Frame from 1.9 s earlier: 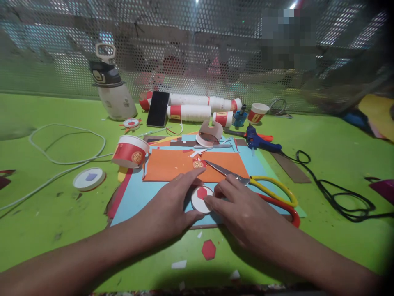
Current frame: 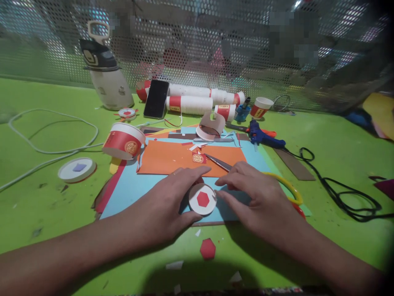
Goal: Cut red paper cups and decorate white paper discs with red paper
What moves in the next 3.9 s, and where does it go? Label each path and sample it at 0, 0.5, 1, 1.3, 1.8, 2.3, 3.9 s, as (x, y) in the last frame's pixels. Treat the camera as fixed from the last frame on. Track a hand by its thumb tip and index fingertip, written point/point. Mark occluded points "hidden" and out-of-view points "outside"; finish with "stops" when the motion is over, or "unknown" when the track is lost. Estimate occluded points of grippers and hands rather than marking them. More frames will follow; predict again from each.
small red paper hexagon: (203, 199) (205, 201) (207, 204) (214, 203) (223, 196) (224, 178) (216, 150)
left hand: (198, 209)/(208, 170) (206, 213)/(207, 172) (206, 214)/(209, 172) (202, 207)/(210, 176) (249, 205)/(232, 211) (243, 176)/(229, 189) (220, 139)/(219, 160)
right hand: (224, 189)/(218, 188) (214, 203)/(205, 205) (210, 205)/(214, 210) (214, 199)/(224, 201) (228, 181)/(233, 195) (281, 201)/(254, 179) unknown

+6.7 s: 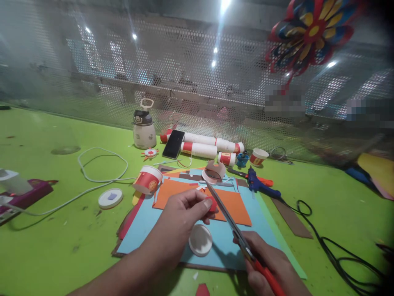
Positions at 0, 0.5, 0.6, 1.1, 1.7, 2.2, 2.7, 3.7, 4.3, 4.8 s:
small red paper hexagon: (212, 205) (215, 208) (216, 209) (231, 233) (231, 232) (216, 210) (215, 205) (215, 210) stops
scissors with red and yellow handles: (244, 244) (251, 228) (254, 224) (257, 203) (253, 204) (251, 228) (248, 242) (248, 246) stops
left hand: (217, 200)/(215, 212) (224, 205)/(219, 214) (226, 207)/(220, 216) (244, 236)/(238, 244) (243, 228)/(234, 240) (223, 206)/(217, 214) stops
right hand: (246, 270)/(231, 245) (255, 239)/(239, 234) (252, 237)/(241, 233) (242, 226)/(243, 219) (236, 222)/(234, 207) (259, 262)/(244, 254) (261, 276)/(237, 264) (258, 276)/(238, 267) (257, 277)/(236, 264) (255, 277)/(245, 274)

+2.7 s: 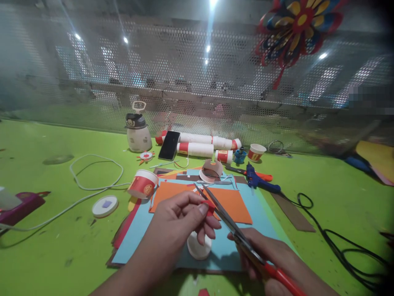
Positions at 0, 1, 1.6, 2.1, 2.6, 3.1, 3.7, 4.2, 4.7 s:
scissors with red and yellow handles: (245, 244) (246, 248) (246, 247) (245, 247) (245, 247) (245, 246) (245, 247) (245, 246) (240, 229)
right hand: (259, 283)/(236, 268) (256, 282)/(238, 271) (256, 282)/(236, 267) (254, 282)/(246, 277) (255, 281)/(239, 268) (257, 284)/(243, 274) (257, 284)/(245, 275) (253, 284)/(249, 280) unknown

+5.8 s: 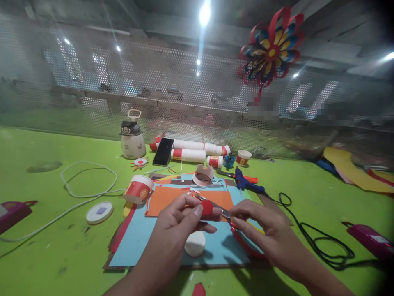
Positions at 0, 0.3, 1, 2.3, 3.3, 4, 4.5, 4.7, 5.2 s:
small red paper hexagon: (206, 209) (216, 215) (216, 230) (207, 234) (209, 224) (204, 226) (195, 238) (195, 241) (194, 243)
left hand: (206, 204)/(205, 213) (213, 217)/(218, 221) (222, 243)/(219, 219) (207, 241)/(205, 229) (205, 225)/(207, 236) (201, 229)/(201, 234) (197, 256)/(191, 234) (197, 252)/(193, 240) (195, 251)/(194, 240)
right hand: (234, 219)/(228, 220) (217, 219)/(217, 230) (220, 233)/(225, 246) (212, 236)/(214, 247) (214, 232)/(216, 239) (207, 227)/(212, 239) (202, 237)/(201, 246) (202, 240)/(202, 248) (203, 234)/(203, 238)

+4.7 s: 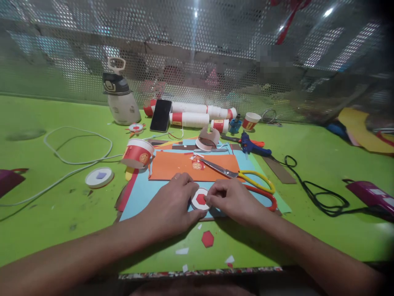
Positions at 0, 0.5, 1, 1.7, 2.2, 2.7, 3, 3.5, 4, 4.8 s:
small red paper hexagon: (201, 199) (200, 201) (201, 192) (202, 178) (194, 180) (184, 176) hidden hidden hidden hidden
blue hot glue gun: (249, 146) (249, 146) (249, 146) (249, 146) (249, 146) (247, 144) (254, 139) (261, 135) (266, 162) (240, 187)
left hand: (204, 208)/(199, 198) (203, 207)/(200, 198) (195, 205)/(200, 196) (208, 178)/(211, 184) (200, 174)/(201, 176) (192, 185)/(189, 180) (196, 204)/(195, 183) (197, 202)/(196, 185) (198, 213)/(198, 185) (203, 204)/(200, 190)
right hand: (209, 198)/(209, 205) (210, 193)/(210, 197) (206, 215)/(208, 217) (209, 187)/(205, 191) (232, 151)/(231, 146) (247, 147)/(249, 141) (252, 143)/(254, 138) (255, 138)/(255, 134) (278, 175)/(257, 178) (244, 196)/(248, 206)

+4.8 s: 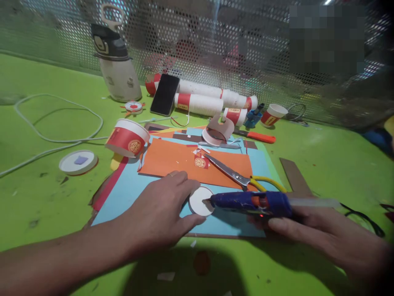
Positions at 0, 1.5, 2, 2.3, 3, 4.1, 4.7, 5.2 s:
blue hot glue gun: (255, 204) (255, 203) (253, 203) (253, 200) (253, 199) (271, 138) (281, 137) (303, 144)
left hand: (201, 215)/(199, 195) (200, 215)/(198, 194) (200, 215)/(198, 195) (201, 214)/(198, 194) (201, 215)/(198, 194) (204, 214)/(199, 202) (199, 195)/(197, 185) (187, 152)/(210, 167)
right hand: (262, 222)/(263, 233) (262, 216)/(272, 237) (259, 216)/(270, 237) (259, 214)/(275, 237) (263, 216)/(273, 235) (268, 142)/(270, 135) (266, 143)/(263, 141) (211, 193)/(207, 197)

